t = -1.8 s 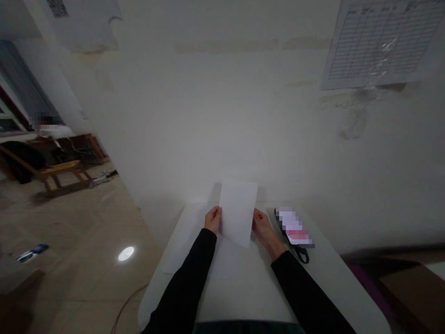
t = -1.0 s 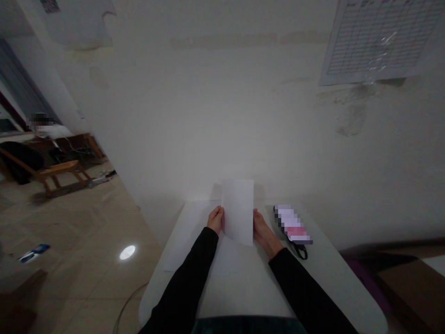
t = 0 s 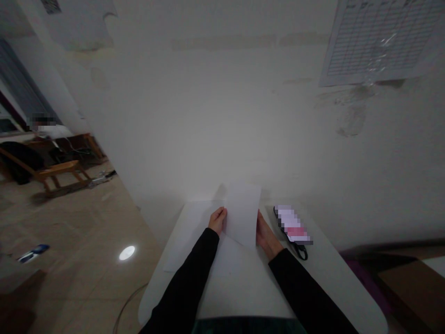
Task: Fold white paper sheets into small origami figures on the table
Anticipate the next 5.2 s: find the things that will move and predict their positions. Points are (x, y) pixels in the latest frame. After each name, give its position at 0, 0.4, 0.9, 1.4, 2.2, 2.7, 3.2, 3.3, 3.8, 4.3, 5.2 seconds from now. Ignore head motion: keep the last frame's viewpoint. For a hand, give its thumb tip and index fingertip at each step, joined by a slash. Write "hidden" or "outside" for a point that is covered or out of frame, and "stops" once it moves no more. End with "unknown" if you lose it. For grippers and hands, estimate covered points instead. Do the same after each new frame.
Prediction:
white paper sheet: (242, 214) (243, 214) (241, 215) (241, 217) (233, 211) (235, 258) (236, 264) (239, 265) stops
left hand: (227, 209)/(228, 210) (227, 210)/(228, 209) (227, 209)/(228, 210) (228, 210)/(229, 209) (215, 200)/(218, 206) (226, 226)/(227, 223) (234, 223)/(233, 222) (235, 224)/(234, 224) (235, 227)/(234, 226) (236, 225)/(234, 227) (232, 226)/(231, 228)
right hand: (253, 209)/(243, 211) (259, 208)/(250, 207) (254, 208)/(248, 207) (255, 211)/(248, 211) (251, 219)/(255, 222) (246, 223)/(241, 212) (241, 221)/(239, 223) (241, 223)/(241, 225) (242, 224)/(242, 227) (243, 223)/(242, 227) (244, 220)/(243, 225)

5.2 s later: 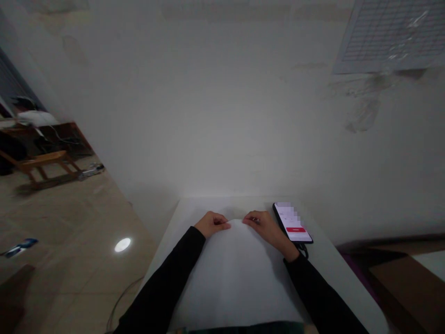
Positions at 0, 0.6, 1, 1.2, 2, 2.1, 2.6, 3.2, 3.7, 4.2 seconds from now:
white paper sheet: (238, 269) (237, 263) (240, 254) (236, 252) (236, 228) (236, 226) (225, 207) (215, 208) (231, 215) (239, 214)
left hand: (231, 226)/(229, 228) (227, 219)/(224, 223) (215, 220)/(212, 219) (212, 213)/(209, 213) (200, 204)/(198, 199) (203, 208)/(202, 201) (201, 199)/(200, 201) (212, 201)/(205, 214) (213, 204)/(211, 208) (204, 202)/(204, 206)
right hand: (244, 220)/(243, 224) (246, 217)/(244, 221) (251, 213)/(250, 217) (249, 217)/(250, 218) (259, 206)/(260, 209) (261, 204)/(261, 207) (253, 214)/(253, 208) (244, 212)/(236, 222) (255, 208)/(253, 209) unknown

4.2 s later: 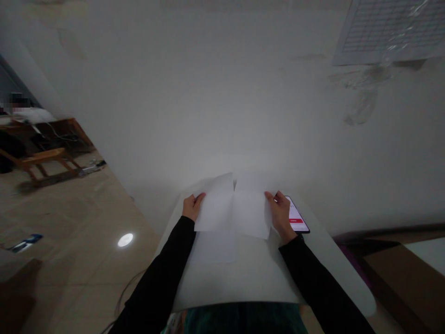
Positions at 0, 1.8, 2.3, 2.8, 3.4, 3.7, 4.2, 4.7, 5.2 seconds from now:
white paper sheet: (238, 206) (249, 203) (255, 194) (256, 191) (258, 187) (253, 186) (238, 203) (240, 193) (246, 195)
white paper half-sheet: hidden (213, 197) (207, 190) (210, 204) (208, 210) stops
left hand: (204, 195)/(204, 199) (207, 198)/(206, 199) (196, 192)/(196, 195) (201, 203)/(198, 202) (198, 213)/(199, 208) (197, 208)/(197, 204) (220, 200)/(221, 206) (225, 207)/(223, 209) (234, 233)/(229, 205)

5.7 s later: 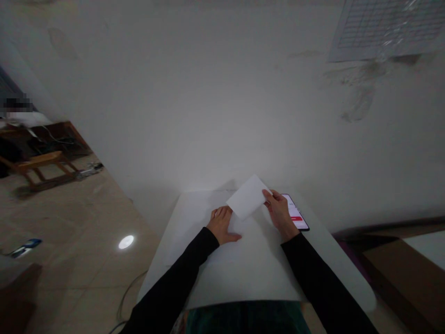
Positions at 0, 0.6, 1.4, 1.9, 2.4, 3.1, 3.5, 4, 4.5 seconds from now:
white paper sheet: (248, 197) (249, 202) (257, 207) (257, 208) (250, 214) (228, 208) stops
left hand: (239, 238)/(235, 210) (233, 237)/(247, 223) (243, 238)/(241, 234) (235, 272)/(244, 240) (250, 205)/(244, 196) (223, 199)/(222, 200) (225, 201)/(222, 198) (224, 202)/(222, 199) (224, 205)/(224, 203)
right hand: (265, 192)/(263, 190) (265, 193)/(263, 191) (266, 192)/(265, 189) (265, 193)/(265, 190) (258, 195)/(262, 187) (228, 204)/(228, 200) (228, 207)/(229, 203) (227, 209)/(228, 204) (227, 211)/(228, 209)

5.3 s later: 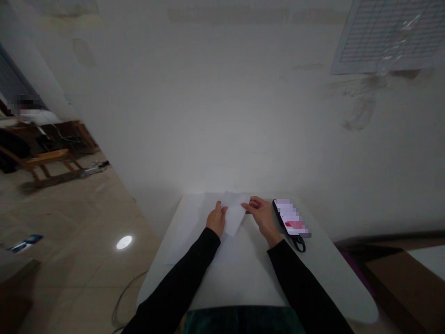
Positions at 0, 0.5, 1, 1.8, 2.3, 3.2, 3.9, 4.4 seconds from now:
white paper sheet: (234, 212) (234, 214) (230, 210) (225, 206) (222, 205) (227, 207) (231, 208) (231, 208)
left hand: (225, 208)/(222, 202) (225, 210)/(223, 204) (221, 206)/(218, 203) (215, 204)/(213, 201) (212, 202)/(211, 201) (227, 209)/(224, 198) (227, 212)/(234, 209) (226, 211)/(231, 209)
right hand: (243, 203)/(245, 202) (244, 202)/(243, 201) (236, 207)/(233, 212) (229, 213)/(227, 220) (227, 215)/(225, 221) (235, 211)/(233, 211) (234, 214)/(232, 210) (238, 212)/(233, 209)

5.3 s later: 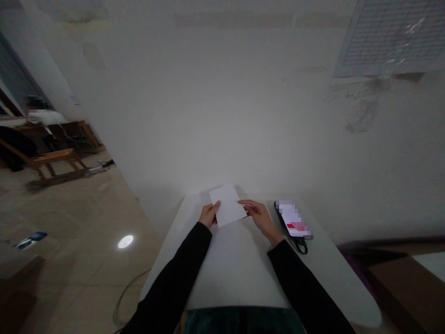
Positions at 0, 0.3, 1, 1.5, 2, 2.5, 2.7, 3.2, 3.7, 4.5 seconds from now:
white paper sheet: (228, 205) (229, 207) (233, 210) (239, 217) (241, 220) stops
left hand: (221, 202)/(220, 210) (225, 206)/(226, 210) (223, 203)/(226, 202) (236, 214)/(232, 210) (238, 211)/(234, 210) (239, 213)/(237, 211) (239, 213)/(237, 210) (239, 212)/(235, 209) (237, 210)/(235, 209) (238, 211)/(234, 204)

